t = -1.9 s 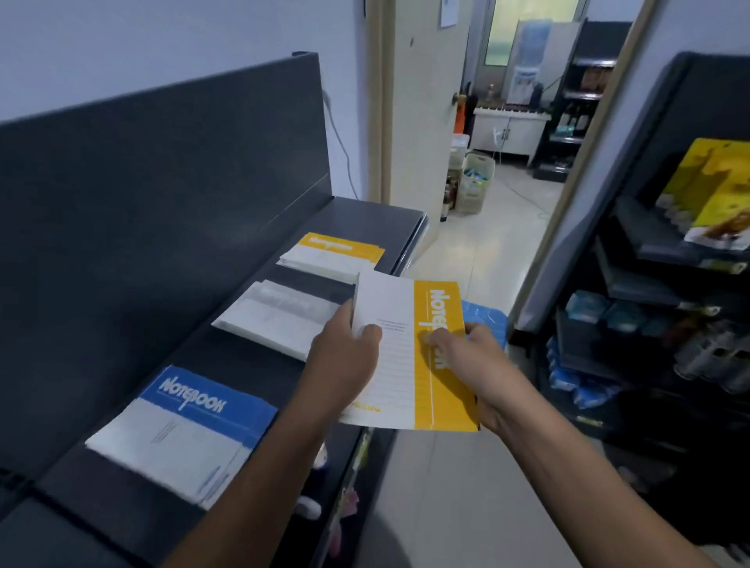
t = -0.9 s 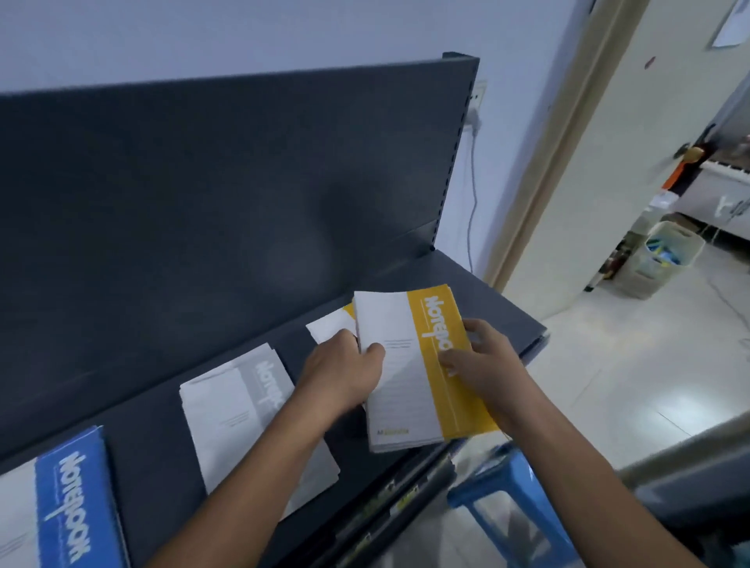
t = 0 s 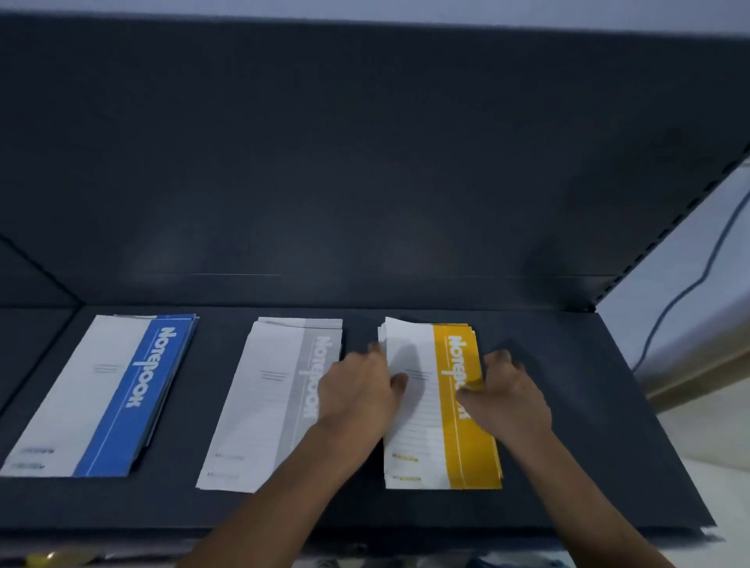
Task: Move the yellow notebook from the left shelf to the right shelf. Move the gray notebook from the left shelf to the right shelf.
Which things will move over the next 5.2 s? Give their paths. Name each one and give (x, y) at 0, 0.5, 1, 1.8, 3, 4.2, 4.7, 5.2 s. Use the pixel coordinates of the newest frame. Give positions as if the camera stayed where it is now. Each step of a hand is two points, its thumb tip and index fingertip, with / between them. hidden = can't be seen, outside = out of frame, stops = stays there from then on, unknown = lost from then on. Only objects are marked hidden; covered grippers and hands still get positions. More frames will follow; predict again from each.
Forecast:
left hand: (405, 366)/(380, 360) (100, 362)/(109, 366) outside outside outside outside outside outside
right hand: (463, 393)/(480, 375) (163, 357)/(164, 342) outside outside outside outside outside outside

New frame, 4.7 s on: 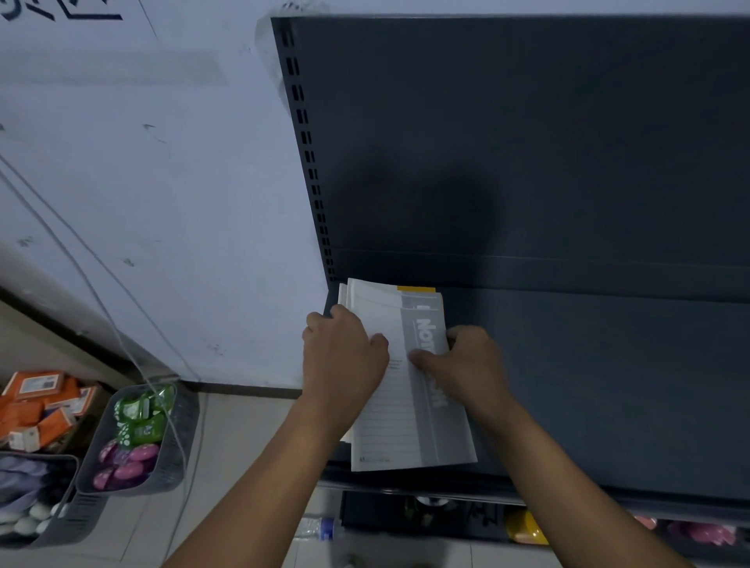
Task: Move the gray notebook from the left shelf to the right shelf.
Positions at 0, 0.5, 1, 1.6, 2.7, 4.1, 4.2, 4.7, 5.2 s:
gray and white notebooks: (403, 377) (412, 392) (393, 383) (398, 383) outside outside outside outside outside
left hand: (374, 326)/(346, 324) (379, 327)/(361, 335) (360, 315)/(355, 314) (363, 327)/(353, 320) outside outside outside outside outside
right hand: (411, 355)/(430, 357) (411, 364)/(444, 356) (406, 346)/(424, 343) (420, 354)/(436, 340) outside outside outside outside outside

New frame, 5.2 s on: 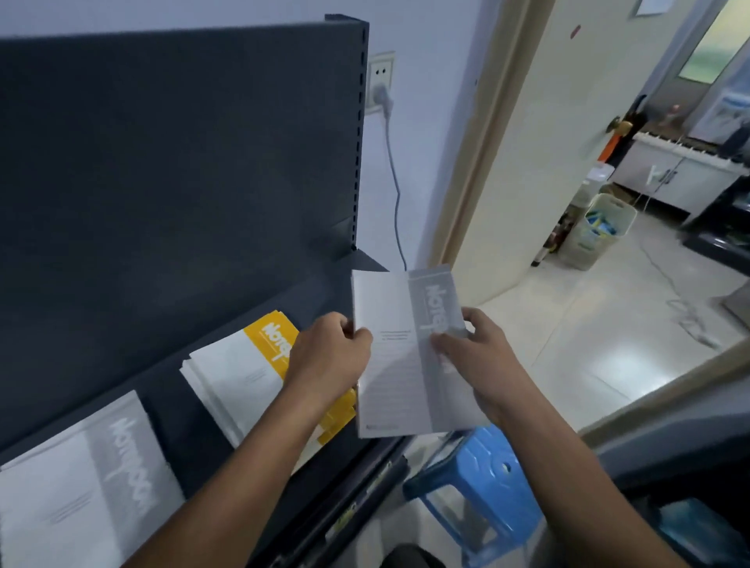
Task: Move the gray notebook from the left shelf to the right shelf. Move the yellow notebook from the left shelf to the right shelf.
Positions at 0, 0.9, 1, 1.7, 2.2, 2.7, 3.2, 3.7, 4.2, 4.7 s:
gray and white notebooks: (415, 353) (398, 315) (398, 316) (387, 320) stops
left hand: (365, 326)/(359, 340) (365, 315)/(355, 327) (364, 314)/(352, 325) (299, 315)/(301, 323) outside unknown
right hand: (436, 341)/(436, 320) (411, 295)/(418, 288) (411, 296)/(418, 288) (340, 294)/(346, 274) outside unknown

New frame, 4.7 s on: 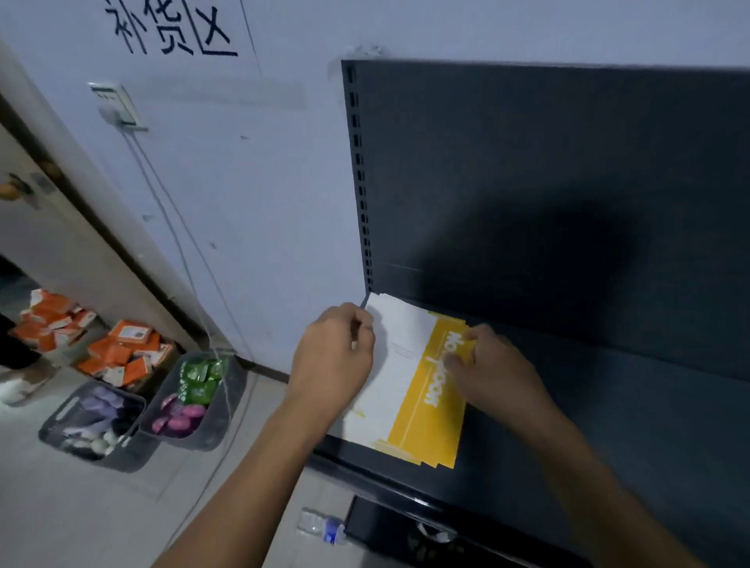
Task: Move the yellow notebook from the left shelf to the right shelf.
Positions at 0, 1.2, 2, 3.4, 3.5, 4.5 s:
yellow and white notebooks: (401, 379) (389, 389) (388, 396) outside outside hidden
left hand: (362, 324)/(369, 324) (364, 335)/(351, 347) (380, 341)/(360, 345) outside outside unknown
right hand: (447, 353)/(465, 337) (405, 378)/(442, 373) (392, 391)/(434, 381) outside unknown

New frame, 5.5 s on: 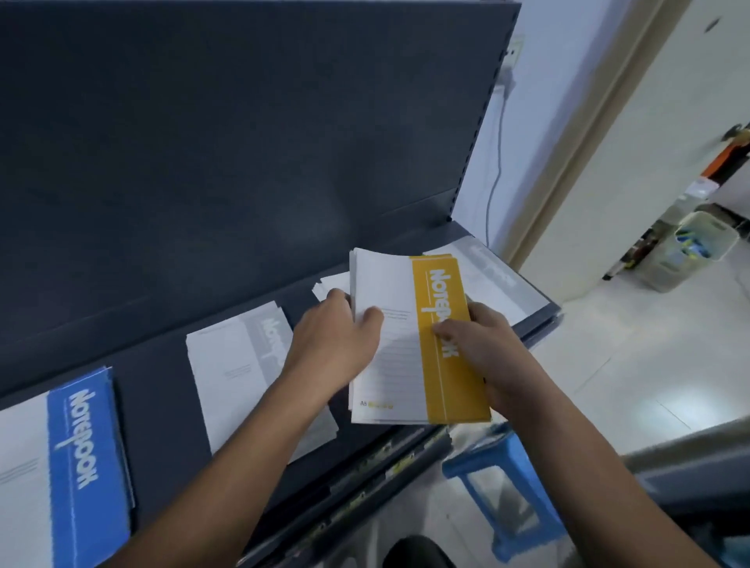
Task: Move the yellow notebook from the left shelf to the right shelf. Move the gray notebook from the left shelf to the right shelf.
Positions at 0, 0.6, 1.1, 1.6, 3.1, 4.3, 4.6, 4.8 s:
yellow and white notebooks: (414, 337) (386, 318) (385, 323) (380, 307) stops
left hand: (370, 303)/(356, 319) (355, 299)/(349, 315) (349, 299)/(325, 299) (121, 403)/(113, 394) unknown
right hand: (437, 326)/(437, 315) (408, 296)/(412, 301) (395, 293)/(406, 283) (211, 336)/(211, 306) unknown

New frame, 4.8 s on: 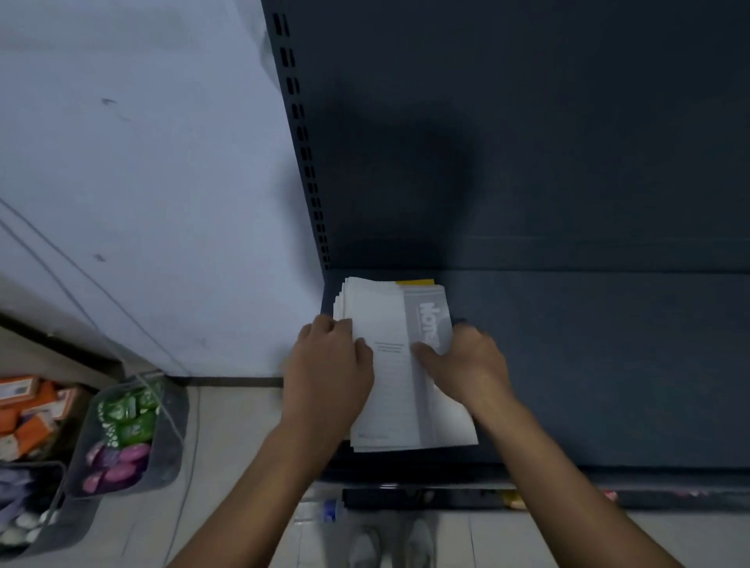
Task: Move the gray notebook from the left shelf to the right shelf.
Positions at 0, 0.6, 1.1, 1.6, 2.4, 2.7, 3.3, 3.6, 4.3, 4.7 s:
gray and white notebooks: (402, 365) (409, 381) (408, 388) (408, 388) (551, 376) outside outside outside outside outside
left hand: (356, 334)/(352, 339) (363, 323)/(351, 329) (363, 332)/(332, 337) (370, 323)/(354, 332) (533, 307)/(514, 314) outside/(723, 364) outside outside outside outside
right hand: (415, 339)/(443, 341) (420, 351)/(459, 347) (417, 359)/(444, 343) (407, 354)/(419, 341) (573, 351)/(589, 345) outside outside outside outside outside

